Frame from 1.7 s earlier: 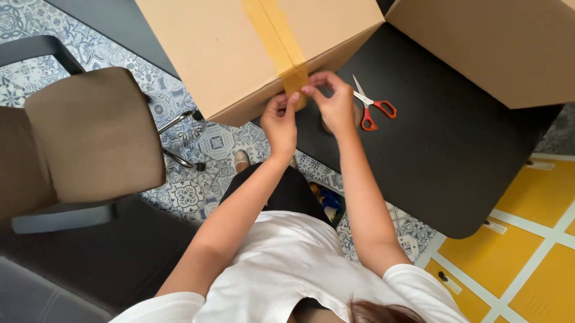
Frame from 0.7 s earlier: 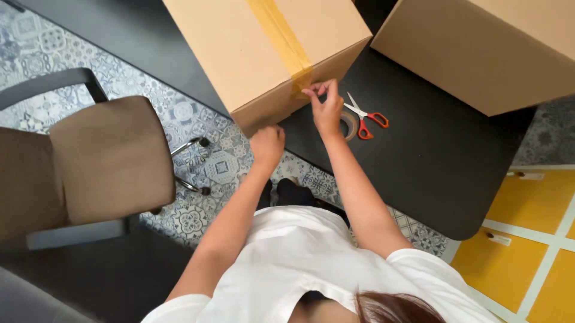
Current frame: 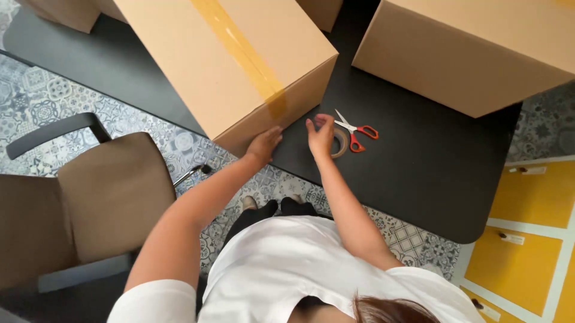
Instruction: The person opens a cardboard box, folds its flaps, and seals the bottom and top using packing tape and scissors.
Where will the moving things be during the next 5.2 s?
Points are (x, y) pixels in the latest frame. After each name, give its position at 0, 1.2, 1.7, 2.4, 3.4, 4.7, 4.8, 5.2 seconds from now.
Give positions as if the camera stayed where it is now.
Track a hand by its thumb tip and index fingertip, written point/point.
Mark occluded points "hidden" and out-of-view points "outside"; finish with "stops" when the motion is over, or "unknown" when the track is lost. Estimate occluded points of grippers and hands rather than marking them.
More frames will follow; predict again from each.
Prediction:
cardboard box: (235, 61) (208, 33) (211, 38) (203, 42) (164, 41) (172, 6) (185, 15) (224, 44)
left hand: (273, 161)/(280, 138) outside outside outside outside (151, 60)/(152, 28) (175, 50)/(184, 21) outside
right hand: (308, 119)/(320, 116) (289, 49)/(324, 33) (244, 2)/outside outside outside/(256, 1) (195, 69)/(209, 56) (202, 47)/(222, 31) outside

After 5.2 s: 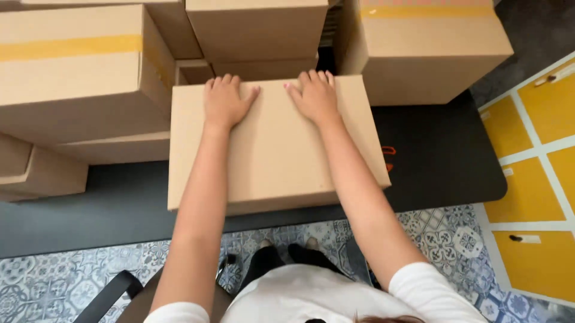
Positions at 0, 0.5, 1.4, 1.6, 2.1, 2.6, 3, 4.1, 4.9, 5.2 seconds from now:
cardboard box: (277, 144) (277, 164) (285, 133) (283, 126) (279, 130) (281, 135) (279, 131) (264, 136) (292, 133) (292, 133)
roll of yellow-brown packing tape: hidden hidden hidden hidden hidden hidden hidden (371, 96) (262, 112) (261, 115)
left hand: (258, 90)/(239, 88) (253, 108)/(235, 112) (266, 208)/(265, 192) (268, 190)/(265, 175) (283, 80)/(267, 26) (282, 142)/(283, 120) (285, 138)/(284, 119) (284, 134)/(286, 118) (241, 108)/(248, 115) (243, 116)/(245, 120)
right hand: (288, 88)/(302, 84) (292, 107)/(311, 105) (314, 207)/(317, 193) (308, 190)/(311, 176) (271, 171)/(275, 139) (286, 162)/(295, 133) (305, 142)/(309, 123) (392, 94)/(401, 92) (273, 108)/(277, 106) (269, 104)/(273, 108)

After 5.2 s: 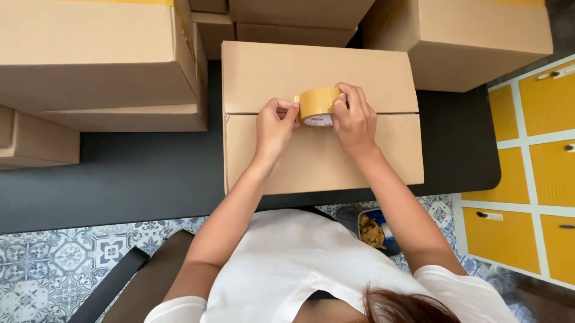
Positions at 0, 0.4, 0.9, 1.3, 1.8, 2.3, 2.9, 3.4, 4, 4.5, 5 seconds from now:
cardboard box: (321, 118) (321, 118) (321, 118) (321, 118) (321, 118) (321, 118) (321, 118) (323, 111) (324, 111) (347, 110) (372, 107)
roll of yellow-brown packing tape: (320, 107) (312, 106) (337, 108) (336, 113) (335, 114) (334, 114) (332, 114) (338, 114) (364, 103) (476, 113) (450, 118)
left hand: (298, 105)/(295, 107) (224, 101)/(223, 105) (155, 115)/(154, 119) (163, 121)/(165, 125) (152, 125)/(152, 128) (169, 132)/(173, 132) (223, 131)/(220, 134) (216, 128)/(226, 121) (275, 140)/(248, 75) (277, 131)/(270, 76) (286, 127)/(282, 77)
right hand: (334, 96)/(339, 102) (329, 107)/(317, 88) (355, 99)/(337, 86) (365, 113)/(333, 90) (360, 112)/(331, 90) (361, 112)/(329, 92) (346, 98)/(330, 93) (339, 108)/(336, 95) (380, 107)/(365, 75) (497, 118)/(484, 97) (464, 123)/(457, 106)

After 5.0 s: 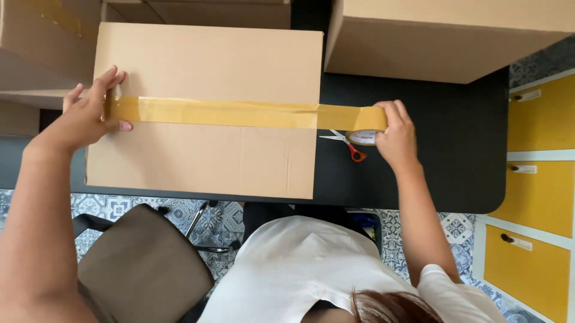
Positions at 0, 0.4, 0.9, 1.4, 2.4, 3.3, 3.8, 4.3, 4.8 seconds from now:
cardboard box: (207, 111) (216, 116) (228, 115) (190, 180) (204, 196) (228, 190) stops
roll of yellow-brown packing tape: (368, 125) (335, 131) (330, 159) (284, 201) (290, 207) (286, 178) (288, 187) (295, 185) (296, 185)
red-handled scissors: (349, 144) (349, 144) (349, 144) (349, 144) (349, 144) (349, 144) (349, 144) (347, 147) (343, 157)
left hand: (124, 126)/(117, 72) (238, 147)/(204, 102) (304, 185)/(321, 123) (235, 228)/(263, 188) (251, 200)/(273, 181) (271, 203)/(279, 181) (285, 202)/(277, 178) (295, 179)/(272, 183) (296, 179)/(276, 180)
right hand: (388, 132)/(376, 110) (348, 130)/(338, 115) (328, 167)/(337, 146) (288, 217)/(296, 195) (291, 210)/(301, 208) (282, 175)/(288, 173) (286, 184)/(285, 174) (351, 149)/(355, 138) (356, 158)/(348, 147)

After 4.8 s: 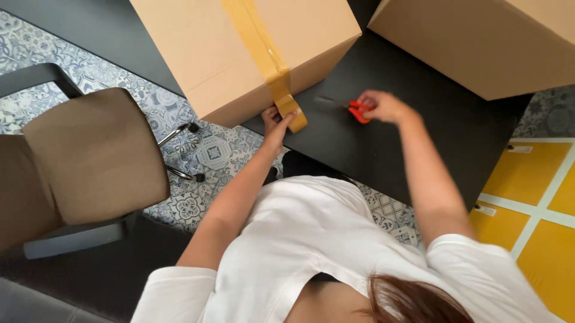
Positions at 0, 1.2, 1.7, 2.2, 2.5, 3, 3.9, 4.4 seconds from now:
roll of yellow-brown packing tape: (294, 119) (299, 133) (299, 130) (323, 125) (332, 109) (331, 107) (333, 110) (325, 107)
red-handled scissors: (352, 109) (323, 105) (326, 109) (367, 119) (371, 121) (374, 117) stops
left hand: (298, 111)/(276, 108) (298, 120)/(288, 113) (304, 116)/(292, 111) (330, 129)/(328, 116) (339, 127)/(344, 114) (337, 126)/(345, 119) (335, 126)/(341, 116) (190, 47)/(186, 28)
right hand: (363, 117)/(359, 104) (333, 107)/(329, 104) (336, 113)/(331, 105) (365, 132)/(375, 130) (365, 135)/(379, 130) (369, 125)/(375, 130) (343, 95)/(350, 90) (300, 91)/(288, 106)

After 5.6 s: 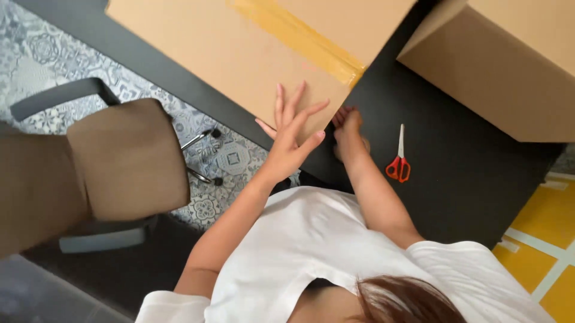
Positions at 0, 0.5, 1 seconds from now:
cardboard box: (283, 40) outside outside
left hand: (326, 133)/(329, 104) (209, 65)/(177, 59) (149, 7)/(131, 1)
right hand: (355, 106)/(346, 106) (365, 99)/(358, 93) (355, 114)/(364, 98)

